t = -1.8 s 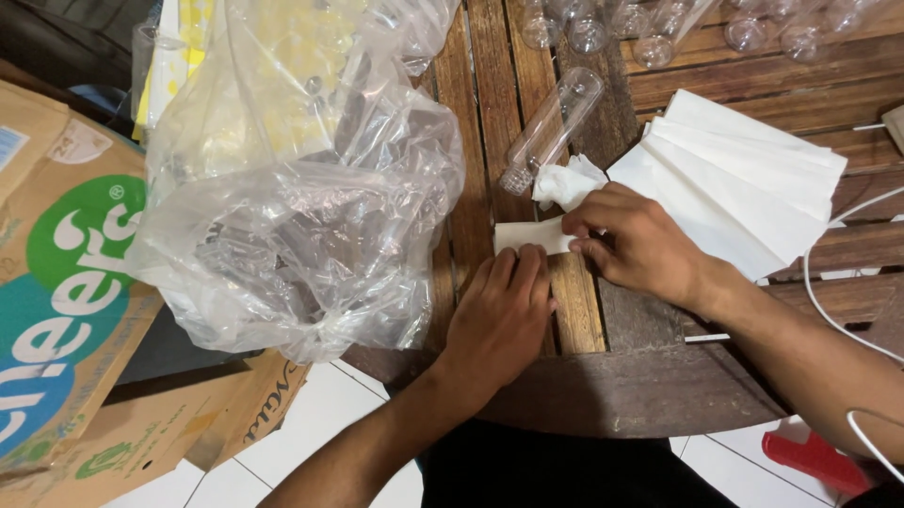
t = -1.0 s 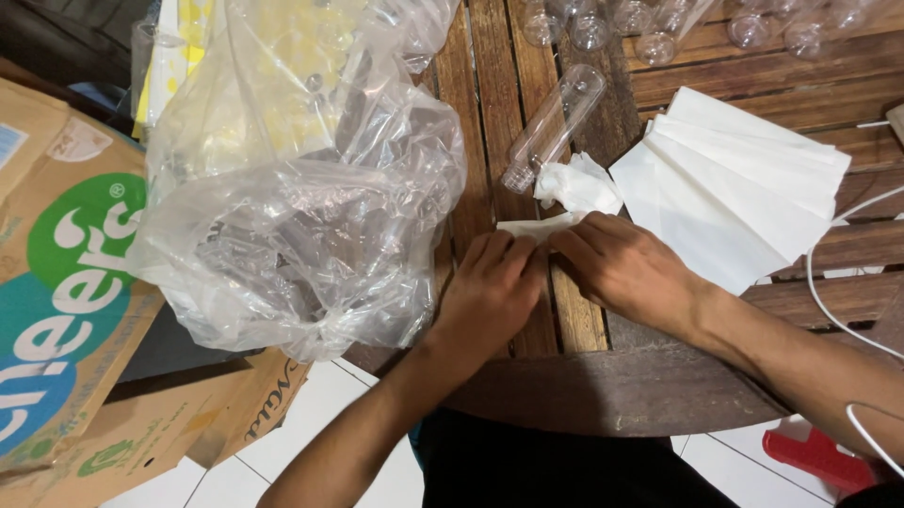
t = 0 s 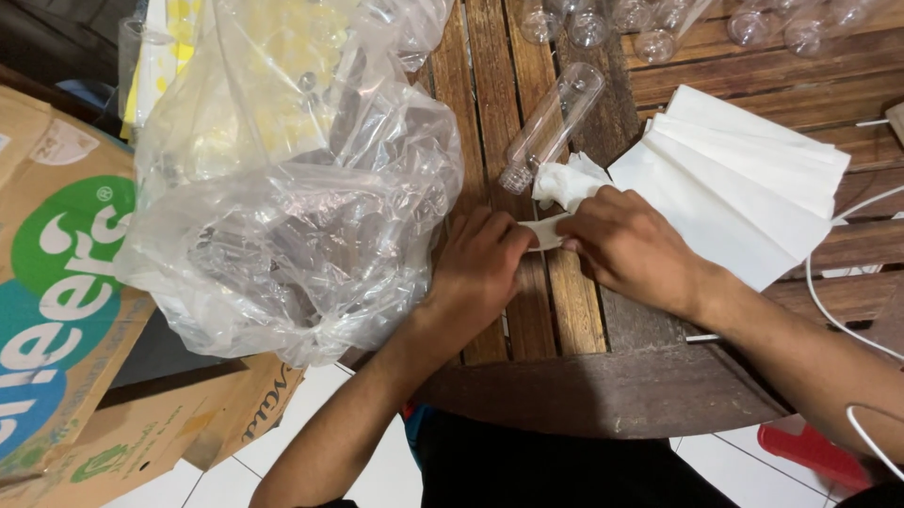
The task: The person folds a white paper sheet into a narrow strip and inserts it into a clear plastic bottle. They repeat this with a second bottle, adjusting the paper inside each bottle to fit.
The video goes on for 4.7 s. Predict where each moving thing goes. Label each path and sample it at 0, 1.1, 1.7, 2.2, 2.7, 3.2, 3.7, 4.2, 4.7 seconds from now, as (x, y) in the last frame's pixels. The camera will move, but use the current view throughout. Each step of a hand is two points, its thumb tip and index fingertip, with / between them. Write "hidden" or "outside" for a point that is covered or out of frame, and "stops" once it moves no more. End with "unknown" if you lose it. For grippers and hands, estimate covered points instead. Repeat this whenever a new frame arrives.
left hand: (508, 263)/(526, 247) (545, 262)/(546, 248) (533, 271)/(547, 249) (527, 239)/(534, 248) (527, 234)/(534, 235) (524, 235)/(535, 226) (512, 252)/(527, 225) (524, 236)/(530, 246) (521, 244)/(531, 238)
right hand: (561, 243)/(565, 240) (568, 237)/(582, 223) (561, 251)/(550, 236) (553, 234)/(545, 226) (559, 233)/(551, 203) (561, 249)/(540, 225) (565, 246)/(548, 220) stops

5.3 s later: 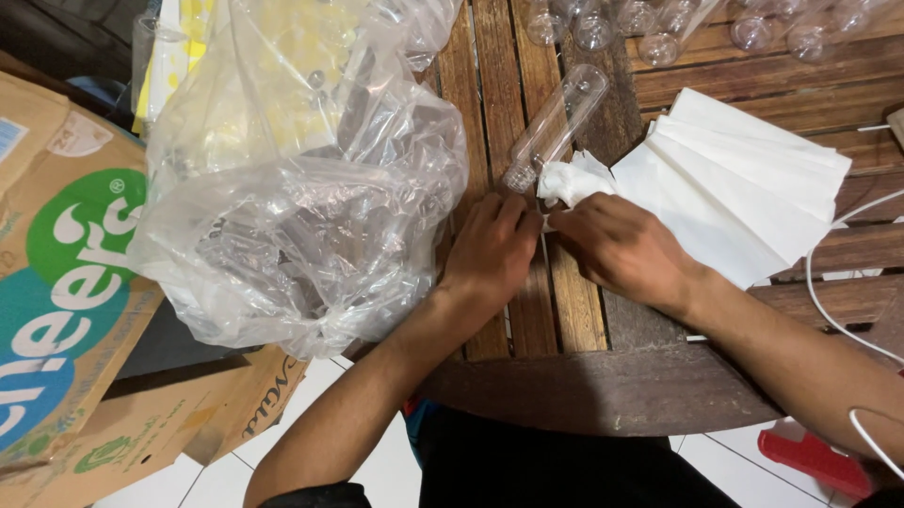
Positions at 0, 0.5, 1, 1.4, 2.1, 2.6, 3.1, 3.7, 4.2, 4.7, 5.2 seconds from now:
folded white paper strip: (545, 222) (546, 221) (545, 216) (547, 218) hidden hidden (552, 216) (570, 217) (586, 211) (599, 162) (610, 169)
clear plastic bottle: (558, 127) (558, 127) (558, 127) (558, 127) (558, 127) (558, 127) (558, 127) (558, 127) (558, 127) (571, 117) (525, 89)
left hand: (524, 227)/(536, 223) (528, 219)/(534, 216) (532, 222)/(537, 224) (530, 221)/(533, 221) (532, 216)/(532, 220) (539, 219)/(538, 223) (536, 210)/(533, 207) (556, 215)/(548, 211) (568, 213)/(563, 213) (550, 129)/(552, 124) (537, 113)/(513, 92)
right hand: (564, 233)/(552, 224) (555, 225)/(548, 215) (550, 216)/(554, 218) (564, 212)/(553, 219) (558, 226)/(551, 230) (567, 218)/(555, 220) (565, 217)/(555, 215) (601, 219)/(581, 219) (626, 219)/(609, 223) (655, 173)/(652, 165) (658, 174)/(661, 166)

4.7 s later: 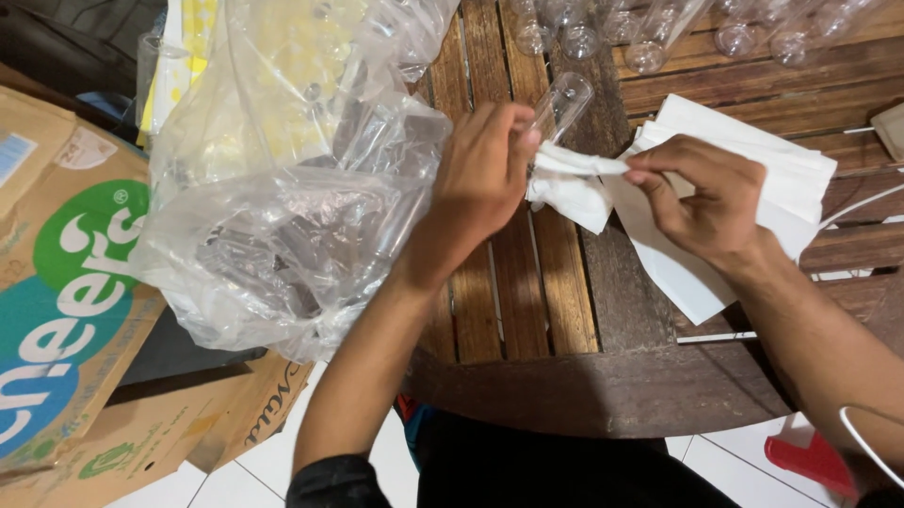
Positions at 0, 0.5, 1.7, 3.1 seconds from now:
folded white paper strip: (581, 162) (591, 169) (566, 158) (535, 143)
clear plastic bottle: (554, 120) (510, 95) (534, 131) (562, 150)
left hand: (531, 131)/(534, 126) (520, 116)/(499, 97) (564, 155)/(547, 133) (586, 178)/(580, 133)
right hand: (634, 172)/(631, 165) (637, 172)/(639, 165) (618, 196)/(621, 188) (562, 265)/(552, 250)

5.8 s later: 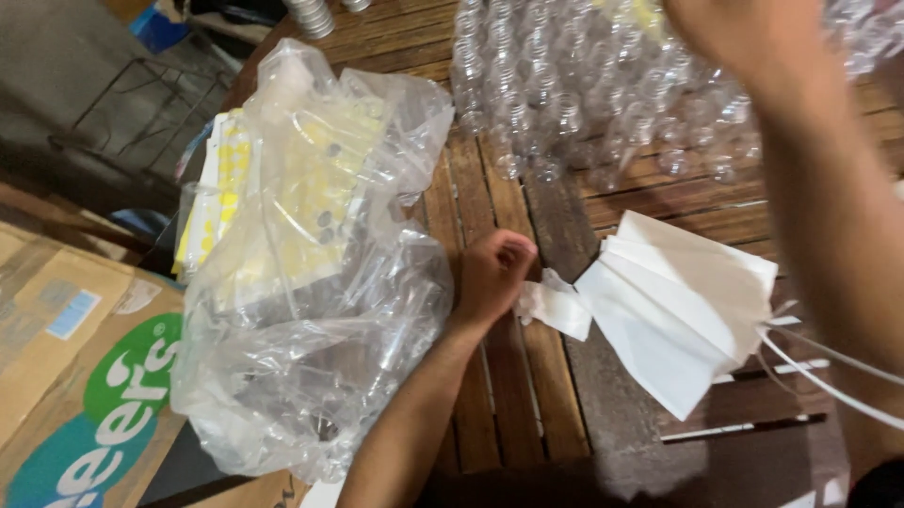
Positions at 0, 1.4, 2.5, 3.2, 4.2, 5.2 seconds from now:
folded white paper strip: hidden (592, 166) (543, 193) (542, 190) (537, 193) (558, 186)
clear plastic bottle: hidden (608, 165) (564, 184) (557, 180) (549, 179) (570, 183)
left hand: (529, 243)/(530, 245) (573, 107)/(582, 110) (526, 159)/(550, 136) (505, 146)/(547, 136) (492, 149)/(537, 137) (521, 142)/(575, 128)

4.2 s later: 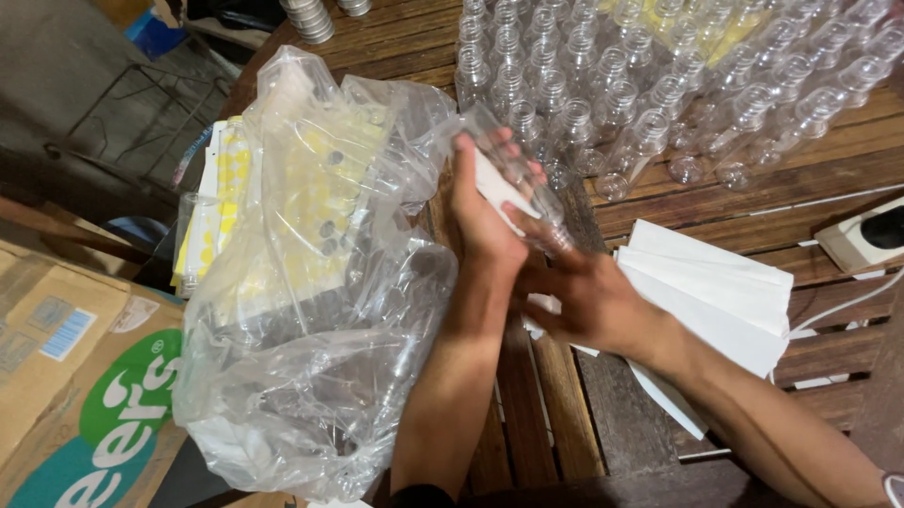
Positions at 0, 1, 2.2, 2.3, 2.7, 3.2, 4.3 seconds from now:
folded white paper strip: (499, 189) (519, 182) (548, 143) (547, 142) (545, 144) (531, 153) (552, 137)
clear plastic bottle: (510, 175) (531, 179) (569, 158) (567, 158) (566, 154) (555, 157) (576, 146)
left hand: (453, 145)/(500, 133) (483, 138)/(537, 123) (566, 179)/(565, 141) (560, 176)/(561, 138) (554, 172)/(557, 134) (555, 171)/(566, 141) (566, 174)/(563, 130)
right hand: (512, 307)/(518, 299) (519, 304)/(496, 278) (531, 273)/(547, 270) (529, 281)/(548, 282) (537, 293)/(546, 282) (536, 311)/(541, 290) (553, 299)/(552, 283)

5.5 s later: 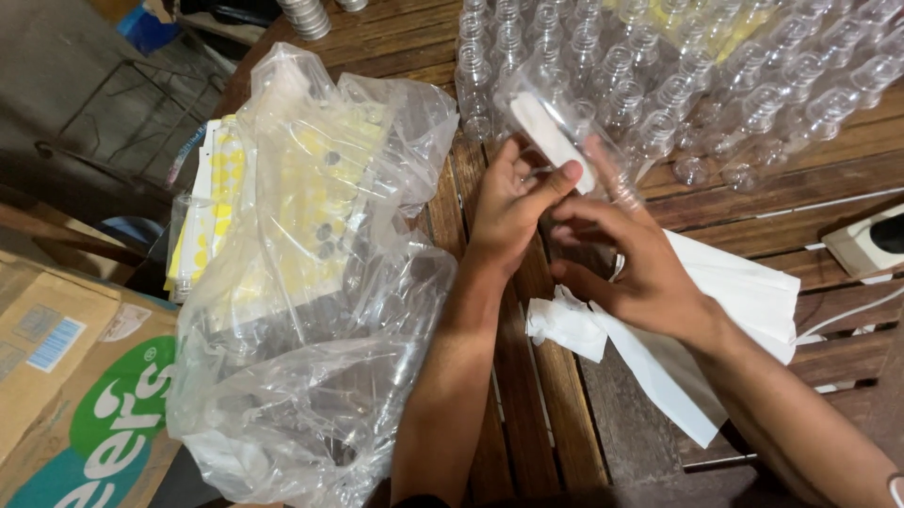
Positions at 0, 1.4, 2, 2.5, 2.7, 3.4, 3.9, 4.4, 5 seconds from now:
clear plastic bottle: (568, 138) (565, 138) (565, 148) (578, 139) (580, 135) (578, 139) (583, 139) (585, 144) (591, 147)
left hand: (579, 168)/(558, 131) (561, 175)/(547, 126) (571, 176)/(571, 129) (574, 177)/(573, 125) (565, 172)/(561, 126) (581, 175)/(584, 131) (560, 169)/(574, 124) (584, 185)/(578, 134) (593, 194)/(581, 133)
right hand: (552, 273)/(542, 232) (547, 286)/(544, 256) (544, 284)/(531, 235) (549, 283)/(537, 241) (548, 282)/(542, 248) (542, 280)/(532, 244) (551, 279)/(560, 280) (544, 290)/(540, 277) (543, 298)/(533, 284)

